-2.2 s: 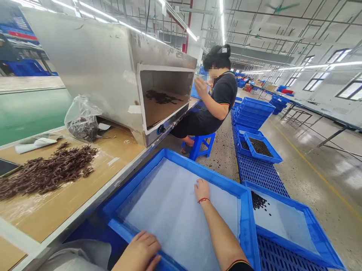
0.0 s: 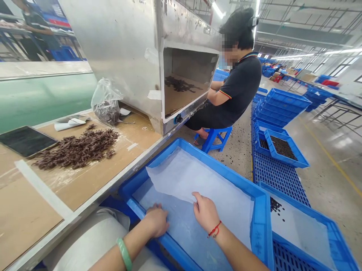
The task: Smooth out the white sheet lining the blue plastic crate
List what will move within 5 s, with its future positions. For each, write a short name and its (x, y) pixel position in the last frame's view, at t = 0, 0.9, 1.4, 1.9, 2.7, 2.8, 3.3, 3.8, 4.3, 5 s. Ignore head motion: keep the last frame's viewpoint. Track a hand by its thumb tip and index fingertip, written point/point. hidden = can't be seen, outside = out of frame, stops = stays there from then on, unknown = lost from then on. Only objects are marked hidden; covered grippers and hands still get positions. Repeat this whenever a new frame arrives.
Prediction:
white liner sheet: (201, 193) (195, 197) (196, 197) (193, 195) (192, 196) (192, 196) (192, 197) (194, 198) (199, 197) (197, 199)
left hand: (168, 224)/(165, 216) (157, 209)/(160, 197) (159, 212)/(163, 199) (160, 209)/(163, 198) (162, 205)/(164, 196) (162, 205)/(164, 196) (161, 207)/(163, 197) (162, 204)/(163, 195) (168, 198)/(167, 200) (171, 220)/(166, 226)
right hand: (197, 204)/(192, 195) (181, 238)/(175, 229) (184, 225)/(184, 209) (185, 225)/(185, 208) (223, 195)/(226, 187) (231, 193)/(235, 187) (237, 194)/(242, 189) (240, 190)/(240, 190) (246, 188)/(245, 189) (245, 189)/(245, 192)

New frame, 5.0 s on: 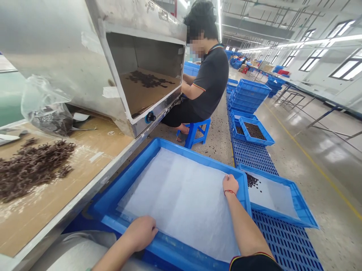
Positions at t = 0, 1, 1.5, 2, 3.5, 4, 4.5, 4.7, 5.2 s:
white liner sheet: (184, 197) (182, 194) (184, 194) (183, 194) (182, 196) (182, 194) (186, 191) (187, 193) (186, 186)
left hand: (157, 227)/(153, 234) (147, 225)/(152, 216) (147, 219)/(155, 212) unknown
right hand: (227, 176)/(227, 179) (158, 232)/(162, 221) (162, 224)/(162, 219) (159, 232)/(162, 221) (163, 229)/(163, 224) (165, 227)/(163, 223) (172, 216)/(169, 215) (175, 209)/(173, 209) (185, 192)/(184, 192)

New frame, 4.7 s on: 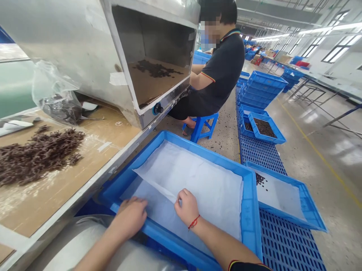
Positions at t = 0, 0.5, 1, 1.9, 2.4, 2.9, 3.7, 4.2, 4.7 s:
white liner sheet: (192, 187) (192, 179) (192, 177) (194, 179) (194, 179) (194, 188) (188, 191) stops
left hand: (142, 210)/(146, 211) (154, 210)/(164, 206) unknown
right hand: (180, 201)/(178, 201) (191, 185)/(190, 185) (190, 186)/(190, 186) (192, 188)/(191, 187) (192, 187)/(192, 187) (167, 220)/(168, 219) (164, 224)/(165, 224) (162, 221)/(160, 216) (161, 222)/(160, 215)

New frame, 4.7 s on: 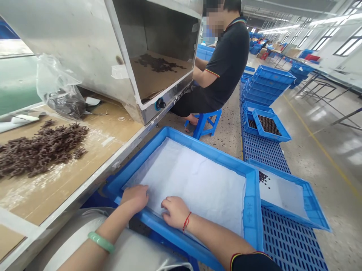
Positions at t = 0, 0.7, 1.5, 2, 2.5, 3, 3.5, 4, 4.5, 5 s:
white liner sheet: (190, 186) (190, 186) (184, 182) (182, 181) (183, 181) (183, 182) (184, 184) (193, 182) (186, 182) (188, 181)
left hand: (147, 193)/(146, 194) (137, 183)/(144, 179) (148, 193)/(149, 186) (148, 189)/(149, 182) (148, 191)/(148, 182) (148, 189)/(149, 182) (147, 194)/(150, 186) (140, 201)/(146, 189) (143, 203)/(145, 193) (138, 199)/(139, 192)
right hand: (163, 215)/(162, 209) (167, 216)/(166, 214) (158, 209)/(158, 193) (197, 174)/(201, 165) (227, 174)/(234, 168) (169, 178)/(172, 167) (226, 181)/(233, 175) (146, 168)/(145, 160) (168, 153)/(167, 146) (163, 154)/(164, 146)

